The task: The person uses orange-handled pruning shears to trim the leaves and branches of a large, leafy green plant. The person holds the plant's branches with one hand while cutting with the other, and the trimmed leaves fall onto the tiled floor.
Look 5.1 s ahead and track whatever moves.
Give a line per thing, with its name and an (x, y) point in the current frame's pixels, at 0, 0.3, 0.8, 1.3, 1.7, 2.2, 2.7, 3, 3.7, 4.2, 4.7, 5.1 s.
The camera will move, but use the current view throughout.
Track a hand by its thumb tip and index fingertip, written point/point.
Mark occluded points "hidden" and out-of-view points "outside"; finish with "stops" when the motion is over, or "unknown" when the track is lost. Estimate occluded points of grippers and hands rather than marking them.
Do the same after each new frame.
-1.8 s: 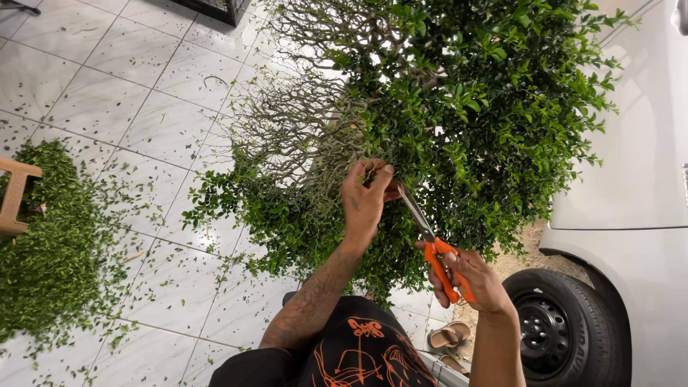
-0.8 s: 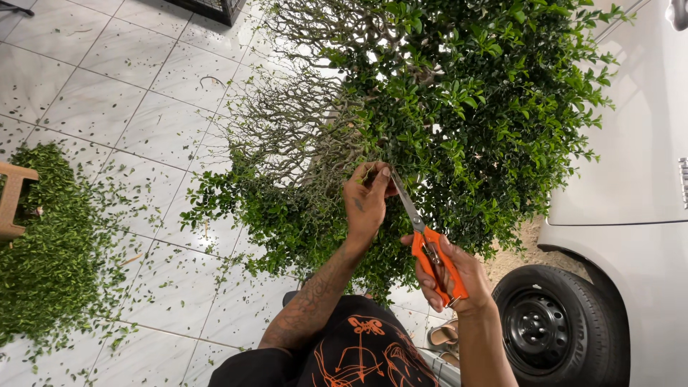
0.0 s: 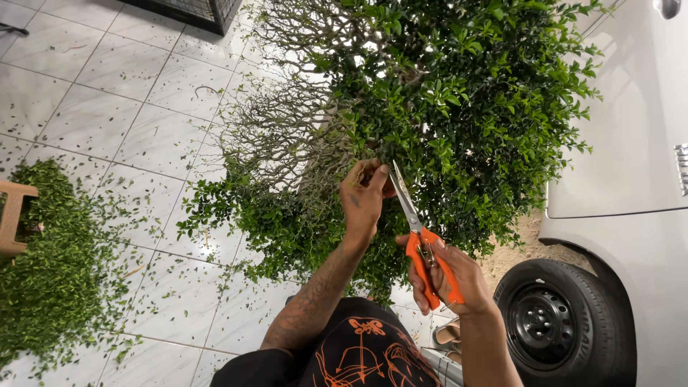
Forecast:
orange-handled pruning shears: (419, 234) (419, 223) (414, 216) (419, 219) (416, 210) (418, 211) (416, 213) (415, 209) (413, 205) (411, 204) (428, 231) (441, 235)
left hand: (385, 166)/(387, 169) (382, 170)/(381, 164) (380, 170)/(380, 164) (382, 172)/(380, 158) (384, 172)/(382, 157) (384, 172)/(382, 154) (385, 172)/(384, 154) (384, 171)/(384, 154) (382, 171)/(383, 151) (385, 171)/(384, 152) (381, 163)/(375, 143) (375, 165)/(380, 152)
right hand: (436, 239)/(397, 241) (437, 225)/(398, 228) (431, 214)/(394, 222) (437, 223)/(397, 225) (437, 208)/(397, 208) (439, 211)/(398, 209) (439, 214)/(400, 210) (437, 209)/(400, 203) (433, 205)/(396, 198) (431, 205)/(398, 199) (437, 245)/(404, 228) (434, 260)/(432, 231)

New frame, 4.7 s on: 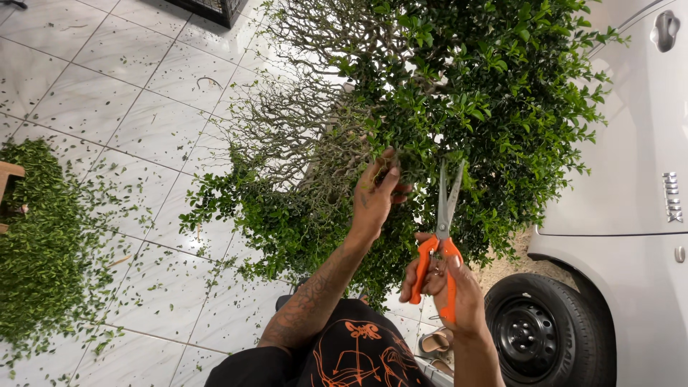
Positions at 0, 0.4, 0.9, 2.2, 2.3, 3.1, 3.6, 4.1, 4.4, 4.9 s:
orange-handled pruning shears: (442, 241) (449, 245) (459, 253) (483, 247) (477, 247) (464, 235) (474, 236) (476, 228) (475, 227) (460, 230)
left hand: (396, 170)/(390, 150) (390, 172)/(394, 159) (409, 172)/(406, 167) (434, 192)/(433, 192) (433, 195)/(431, 194) (427, 199)/(426, 192) (427, 200)/(426, 191) (426, 201)/(425, 192) (424, 200)/(423, 189) (419, 204)/(419, 193)
right hand: (451, 256)/(417, 237) (443, 270)/(440, 240) (445, 276)/(471, 247) (472, 273)/(498, 246) (469, 271)/(494, 243) (457, 255)/(477, 228) (471, 257)/(492, 228) (483, 252)/(492, 223) (484, 252)/(491, 224) (460, 254)/(475, 223)

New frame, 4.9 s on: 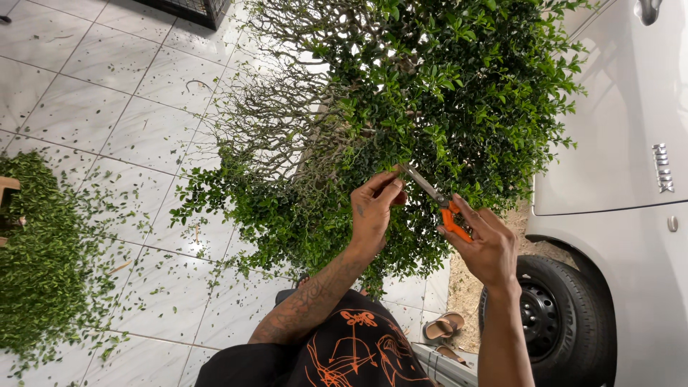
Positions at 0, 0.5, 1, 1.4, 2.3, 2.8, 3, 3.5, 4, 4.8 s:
left hand: (401, 180)/(402, 171) (395, 184)/(395, 171) (391, 186)/(391, 173) stops
right hand: (447, 229)/(459, 198) (441, 229)/(455, 199) (435, 237)/(451, 206) (441, 236)/(459, 207) (438, 228)/(446, 196) (433, 228)/(442, 199) (431, 226)/(440, 197) (439, 226)/(447, 195) (438, 226)/(447, 195) (452, 219)/(458, 189)

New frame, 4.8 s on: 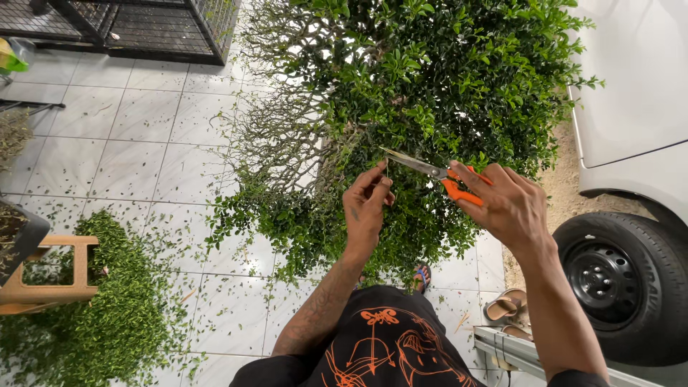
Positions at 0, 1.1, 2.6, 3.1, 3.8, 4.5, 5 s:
orange-handled pruning shears: (445, 175) (469, 182) (450, 198) (435, 190) (429, 183) (437, 187) (433, 182)
left hand: (385, 179)/(384, 162) (380, 155)/(376, 148) (385, 158)/(383, 154) (380, 163)/(383, 154) (381, 162)/(385, 157) stops
right hand: (458, 195)/(456, 164) (465, 212)/(483, 169) (448, 227)/(461, 191) (438, 212)/(447, 181) (431, 204)/(441, 178) (444, 206)/(449, 179) (444, 200)/(448, 176)

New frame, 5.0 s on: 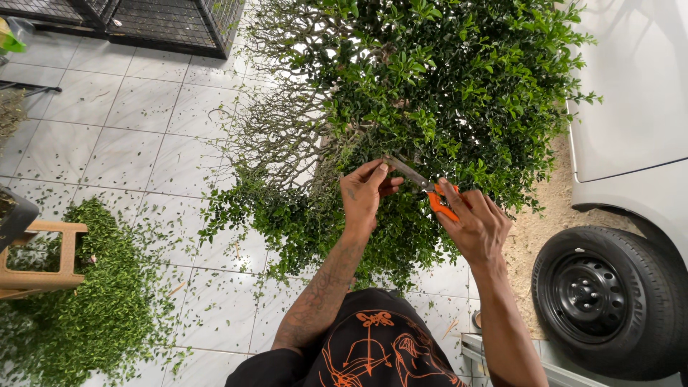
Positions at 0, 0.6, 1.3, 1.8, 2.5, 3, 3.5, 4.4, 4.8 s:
orange-handled pruning shears: (431, 188) (429, 188) (429, 190) (422, 189) (427, 192) (421, 190) (430, 191) (425, 198) (434, 208)
right hand: (441, 207)/(446, 182) (432, 209)/(442, 180) (429, 214)/(439, 185) (420, 212)/(428, 184) (422, 216)/(430, 188) (418, 212)/(423, 186) (424, 216)/(431, 188) (422, 221)/(434, 193) (427, 232)/(438, 203)

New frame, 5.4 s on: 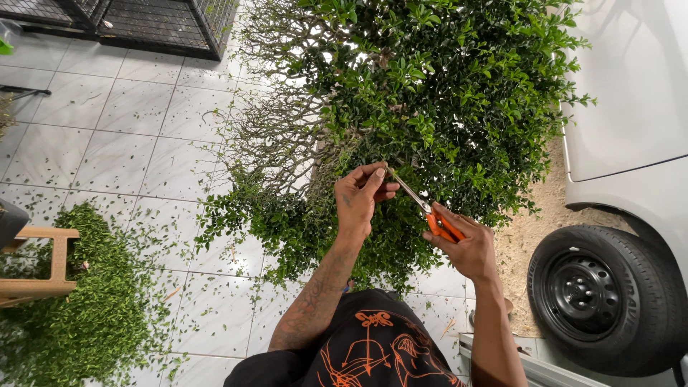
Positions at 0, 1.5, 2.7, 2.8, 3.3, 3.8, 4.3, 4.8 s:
orange-handled pruning shears: (432, 213) (434, 214) (450, 225) (450, 225) (461, 228) (460, 226) (480, 235) (493, 247)
left hand: (381, 171)/(385, 166) (380, 162)/(388, 172) (384, 143)/(374, 151) (381, 142)/(372, 150) (374, 144)/(376, 149) (373, 141)/(378, 144) (384, 160)/(372, 153) (377, 175)/(386, 203)
right hand: (422, 238)/(430, 207) (429, 239)/(438, 208) (436, 248)/(454, 215) (435, 249)/(453, 217) (447, 253)/(467, 220) (447, 252)/(467, 216) (465, 260)/(486, 229) (488, 273)/(498, 238)

